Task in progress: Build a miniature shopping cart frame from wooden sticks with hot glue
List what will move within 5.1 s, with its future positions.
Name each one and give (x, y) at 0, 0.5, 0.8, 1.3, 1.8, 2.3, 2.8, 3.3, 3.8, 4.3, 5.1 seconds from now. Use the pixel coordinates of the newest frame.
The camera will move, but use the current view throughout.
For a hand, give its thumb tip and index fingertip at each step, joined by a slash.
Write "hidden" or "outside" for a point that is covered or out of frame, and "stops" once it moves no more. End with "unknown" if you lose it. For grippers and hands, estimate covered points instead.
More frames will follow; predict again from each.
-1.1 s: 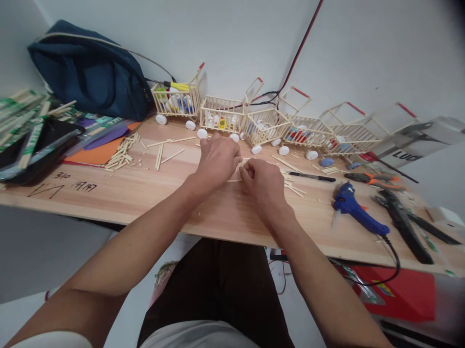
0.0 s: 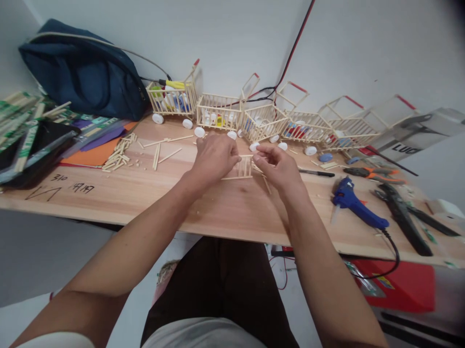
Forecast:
left hand: (237, 157)/(234, 161) (242, 157)/(239, 160) (240, 158)/(240, 160) (242, 160)/(239, 163) (239, 162)/(238, 164) (240, 161)/(238, 164) (238, 163)/(239, 162) (237, 166)/(238, 164) (238, 170)/(239, 166) (236, 159)/(238, 162) (240, 159)/(244, 160)
right hand: (254, 157)/(256, 151) (245, 165)/(246, 165) (245, 165)/(246, 167) (244, 168)/(246, 171) (242, 170)/(245, 173) (242, 170)/(245, 173) (242, 169)/(248, 176) (242, 171)/(248, 178) (242, 172)/(245, 177) (248, 163)/(249, 169) (246, 164)/(247, 166)

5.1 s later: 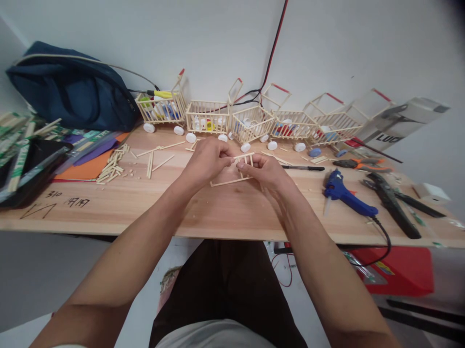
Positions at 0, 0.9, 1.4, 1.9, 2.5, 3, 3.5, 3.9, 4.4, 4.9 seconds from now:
left hand: (231, 161)/(235, 162) (229, 162)/(231, 164) (228, 162)/(231, 164) (227, 164)/(230, 165) (231, 164)/(234, 166) (231, 165)/(235, 168) (229, 163)/(233, 165) (231, 163)/(236, 165) (230, 163)/(235, 165) (235, 160)/(243, 150)
right hand: (236, 166)/(239, 168) (235, 170)/(237, 171) (236, 174)/(240, 174) (236, 176)/(242, 179) (236, 171)/(241, 168) (237, 173)/(242, 169) (239, 171)/(242, 165) (236, 172)/(241, 168) (237, 173)/(242, 169) (240, 167)/(243, 166)

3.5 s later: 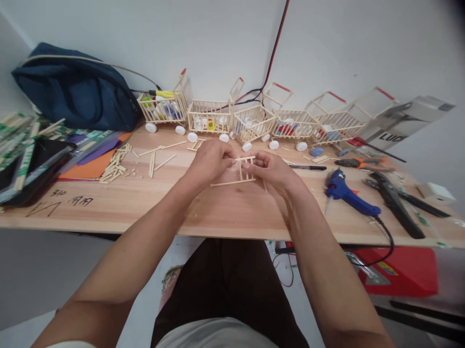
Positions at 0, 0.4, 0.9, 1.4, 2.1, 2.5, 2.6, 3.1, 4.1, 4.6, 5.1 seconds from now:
ladder-like wooden stick frame: (234, 171) (235, 171) (235, 172) (238, 169) (243, 156) (242, 153) (242, 154) (242, 161) (242, 156) (242, 157) (233, 148)
left hand: (230, 162)/(234, 164) (232, 162)/(237, 164) (231, 163)/(236, 164) (236, 159)/(245, 149) (240, 139)/(230, 144) (235, 138)/(229, 146) (236, 139)/(229, 146) (239, 144)/(230, 152) (240, 140)/(230, 147) (239, 141)/(229, 146) (229, 134)/(222, 140)
right hand: (240, 171)/(243, 164) (237, 171)/(242, 167) (239, 172)/(244, 169) (242, 166)/(245, 165) (252, 152)/(250, 153) (260, 144)/(257, 142) (256, 149)/(254, 144) (251, 156)/(252, 153) (248, 162)/(249, 158) (250, 158)/(249, 161) (260, 148)/(251, 141)

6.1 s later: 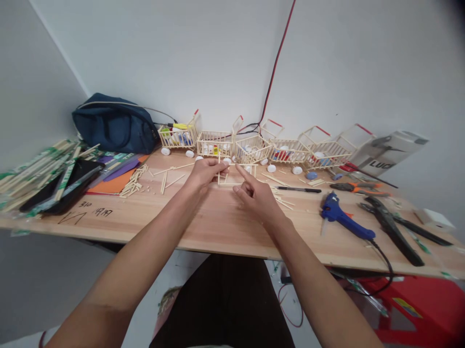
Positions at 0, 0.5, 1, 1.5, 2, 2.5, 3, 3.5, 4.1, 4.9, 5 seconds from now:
ladder-like wooden stick frame: (235, 174) (235, 175) (237, 174) (238, 172) (241, 174) (244, 180) (244, 181) (243, 181) (241, 176) (230, 168) (229, 169)
left hand: (235, 162)/(226, 168) (235, 164)/(229, 169) (236, 163)/(228, 168) (233, 162)/(227, 165) (235, 162)/(229, 166) (240, 169)/(234, 172) (240, 169)/(234, 172) (237, 167)/(233, 171) (235, 159)/(231, 166) (224, 161)/(220, 163) (224, 161)/(220, 164)
right hand: (236, 189)/(237, 164) (233, 192)/(234, 167) (221, 207)/(228, 218) (218, 214)/(234, 225) (263, 165)/(259, 169) (252, 175)/(251, 172) (251, 176)/(252, 175) (250, 176)/(249, 174) (249, 179)/(248, 180) (261, 192)/(259, 193) (258, 193)/(257, 191)

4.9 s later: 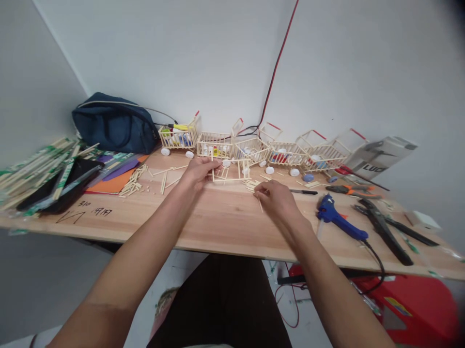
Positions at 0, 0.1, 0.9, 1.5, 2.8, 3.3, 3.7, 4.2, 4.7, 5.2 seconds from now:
ladder-like wooden stick frame: (230, 169) (229, 170) (234, 185) (229, 189) (220, 199) stops
short wooden stick: (256, 191) (255, 190) (275, 178) (269, 177) (265, 175) (262, 178) (258, 181) (251, 184) (241, 189) (240, 189)
left hand: (224, 162)/(220, 164) (223, 163)/(219, 165) (231, 176)/(223, 177) (219, 184)/(210, 187) (217, 167)/(219, 168) (231, 173)/(225, 178) (221, 170)/(215, 178) (227, 167)/(227, 176) (223, 167)/(222, 174) (219, 162)/(218, 171)
right hand: (259, 193)/(257, 194) (256, 194)/(255, 192) (275, 179)/(275, 182) (271, 181)/(271, 184) (265, 179)/(265, 182) (262, 180)/(262, 183) (259, 182)/(259, 185) (253, 185)/(253, 188) (242, 193)/(242, 195) (243, 193)/(242, 195)

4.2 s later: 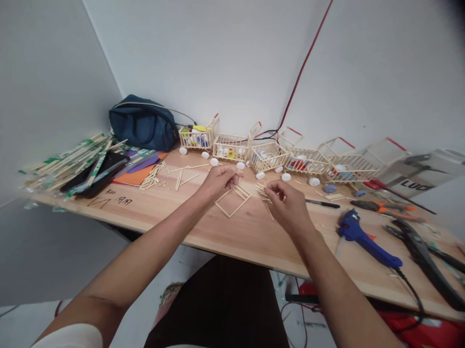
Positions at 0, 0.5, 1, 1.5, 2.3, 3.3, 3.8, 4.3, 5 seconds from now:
ladder-like wooden stick frame: (232, 201) (232, 201) (232, 201) (232, 201) (232, 201) (242, 200) stops
short wooden stick: (265, 189) (254, 193) (254, 193) (254, 192) (255, 192) (262, 191) (258, 191) (259, 193) (255, 195)
left hand: (242, 169)/(242, 178) (238, 169)/(236, 176) (234, 163)/(233, 172) (227, 160)/(225, 172) (171, 163)/(173, 173) (265, 188)/(260, 185) (261, 184)/(255, 185) (264, 181)/(251, 187) (262, 187)/(251, 188)
right hand: (267, 190)/(267, 193) (255, 197)/(255, 199) (256, 197)/(255, 199) (256, 196)/(256, 198) (256, 196)/(256, 198) (261, 190)/(260, 194) (257, 193)/(258, 196) (257, 192)/(257, 199) (255, 196)/(253, 203)

